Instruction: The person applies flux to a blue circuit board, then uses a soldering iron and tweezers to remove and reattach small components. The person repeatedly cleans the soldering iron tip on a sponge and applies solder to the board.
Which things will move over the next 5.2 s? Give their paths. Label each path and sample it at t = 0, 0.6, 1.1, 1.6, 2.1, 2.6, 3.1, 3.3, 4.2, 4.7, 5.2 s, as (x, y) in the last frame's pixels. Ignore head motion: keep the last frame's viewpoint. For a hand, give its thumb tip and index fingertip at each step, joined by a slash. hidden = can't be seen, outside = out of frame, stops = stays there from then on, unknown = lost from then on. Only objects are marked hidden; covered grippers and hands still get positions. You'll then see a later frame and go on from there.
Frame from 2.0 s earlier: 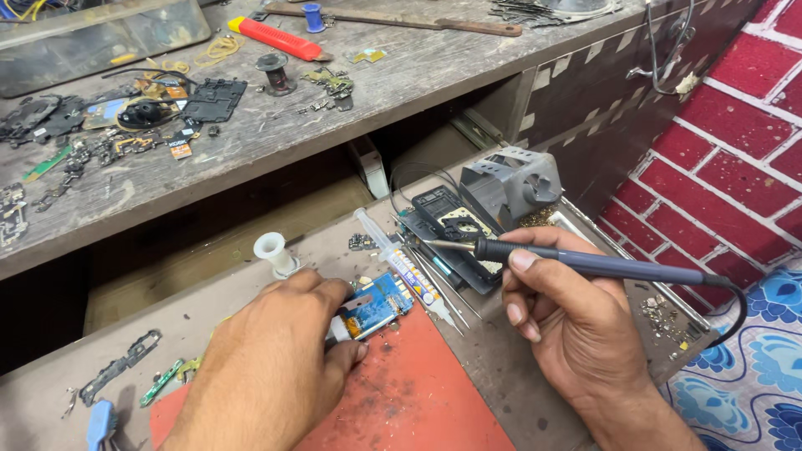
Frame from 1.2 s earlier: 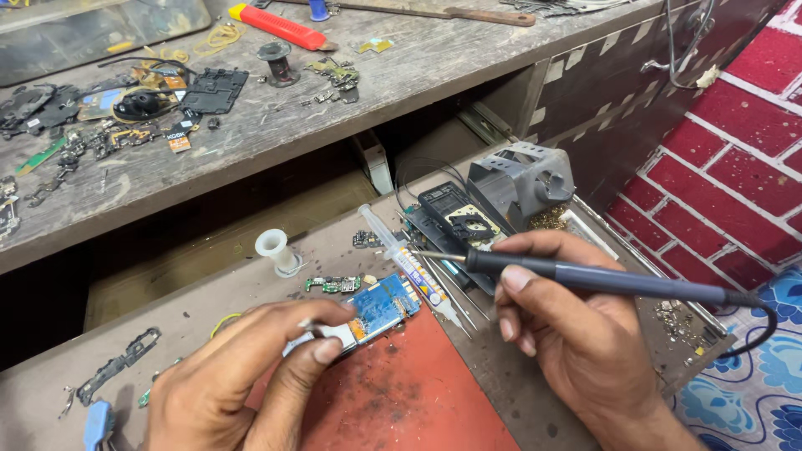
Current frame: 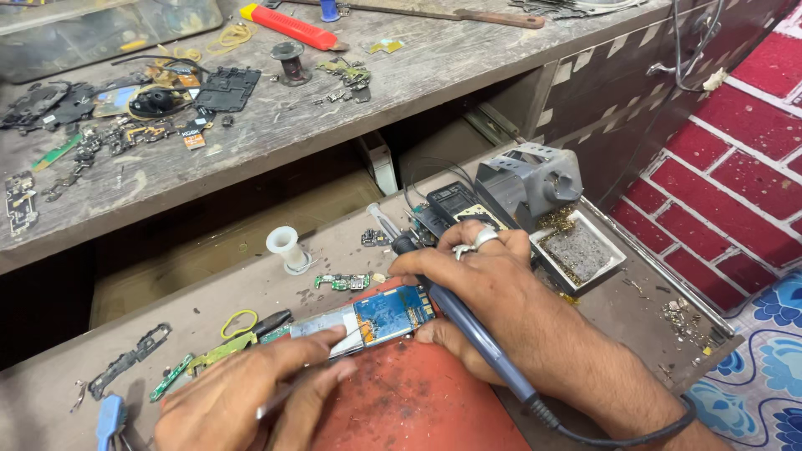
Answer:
blue soldering iron: (459, 313) (461, 314) (461, 314) (461, 310) (526, 315) (505, 343) (508, 348) (506, 350) (504, 356) stops
metal tweezers: (305, 375) (314, 400) (352, 379) (360, 374) (363, 359) stops
left hand: (337, 355)/(320, 344) (343, 386)/(325, 376) (330, 416)/(335, 393) (332, 420)/(346, 390) (349, 403)/(352, 390) (348, 398)/(348, 389) (349, 385)/(342, 388) (348, 389)/(342, 387) (343, 390)/(343, 382) stops
right hand: (417, 341)/(392, 278) (427, 343)/(396, 281) (426, 344)/(397, 280) (430, 337)/(401, 270) (438, 303)/(429, 258) (430, 339)/(425, 313) (434, 345)/(426, 321) (434, 348)/(424, 325) (433, 357)/(420, 326) stops

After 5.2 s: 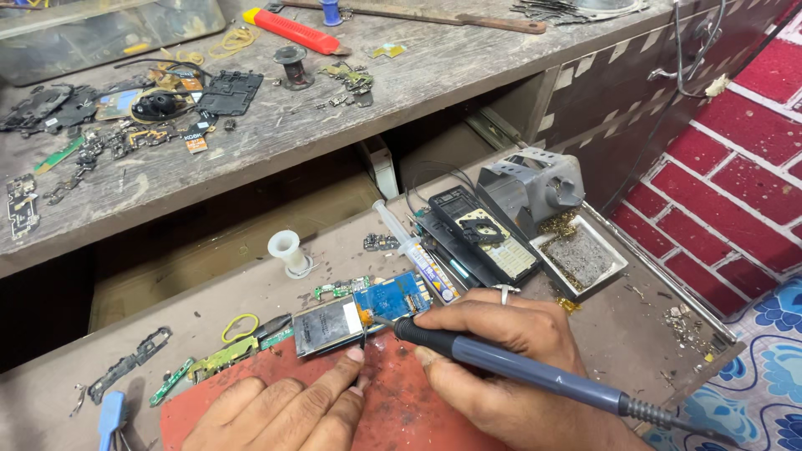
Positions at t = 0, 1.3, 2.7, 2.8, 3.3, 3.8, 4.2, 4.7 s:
blue soldering iron: (501, 361) (501, 349) (500, 314) stops
metal tweezers: (360, 363) (352, 359) (276, 334) (276, 333) (273, 336) stops
left hand: (342, 396)/(342, 389) (340, 381)/(335, 381) (311, 336)/(301, 327) (311, 336)/(299, 328) (310, 334)/(302, 322) (311, 336)/(302, 334) (312, 332)/(302, 331) (312, 335)/(305, 321)
right hand: (433, 359)/(418, 324) (423, 344)/(416, 323) (427, 325)/(416, 301) (433, 326)/(426, 308) stops

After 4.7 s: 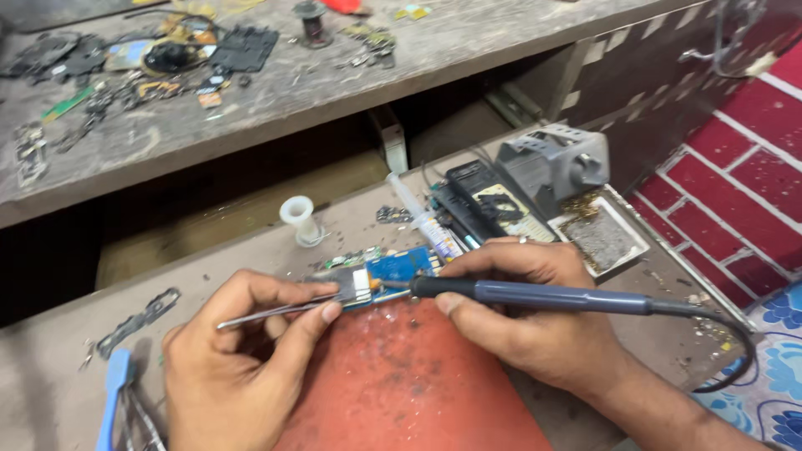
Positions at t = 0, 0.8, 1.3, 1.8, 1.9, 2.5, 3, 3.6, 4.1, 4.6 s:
blue soldering iron: (520, 294) (517, 295) (518, 291) (518, 290) (519, 288) (531, 286) (535, 287) (536, 283) (534, 285) (523, 300)
metal tweezers: (283, 309) (283, 314) (283, 311) (283, 315) (278, 319) (297, 308) (311, 300) (274, 288) (244, 278) (323, 300)
small LCD screen with orange ribbon: (343, 284) (330, 293) (330, 289) (330, 290) (326, 291) (324, 293) (329, 291) (283, 279) (255, 289) (248, 284)
left hand: (325, 306)/(317, 292) (320, 309)/(311, 306) (320, 309)/(311, 303) (321, 310)/(305, 308) (318, 310)/(301, 305) (282, 311)/(297, 265) (311, 320)/(315, 248) (257, 316)/(264, 242) (230, 320)/(230, 246) (330, 324)/(327, 259)
right hand: (449, 304)/(446, 285) (447, 305)/(442, 282) (448, 302)/(442, 280) (448, 296)/(444, 272) (448, 293)/(444, 269) (457, 284)/(453, 257) (458, 284)/(456, 255) (460, 277)/(458, 251) (460, 277)/(459, 252) (449, 304)/(443, 278)

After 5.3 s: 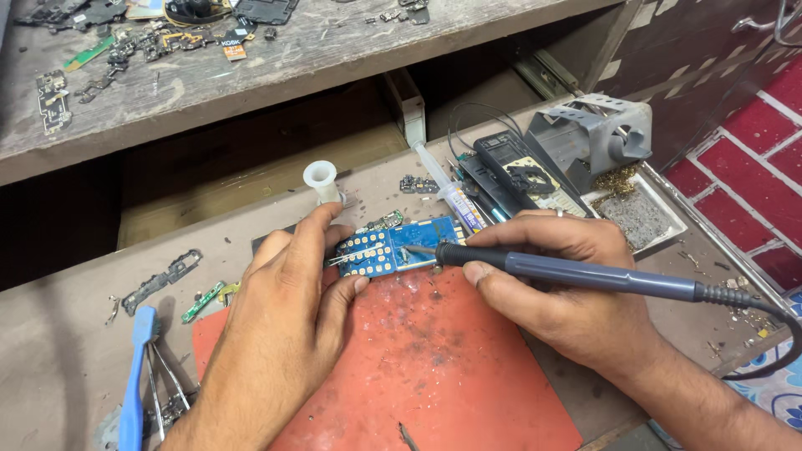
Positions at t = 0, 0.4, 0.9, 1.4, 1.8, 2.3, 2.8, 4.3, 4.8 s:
left hand: (354, 282)/(335, 205) (356, 282)/(356, 219) (357, 283)/(351, 220) stops

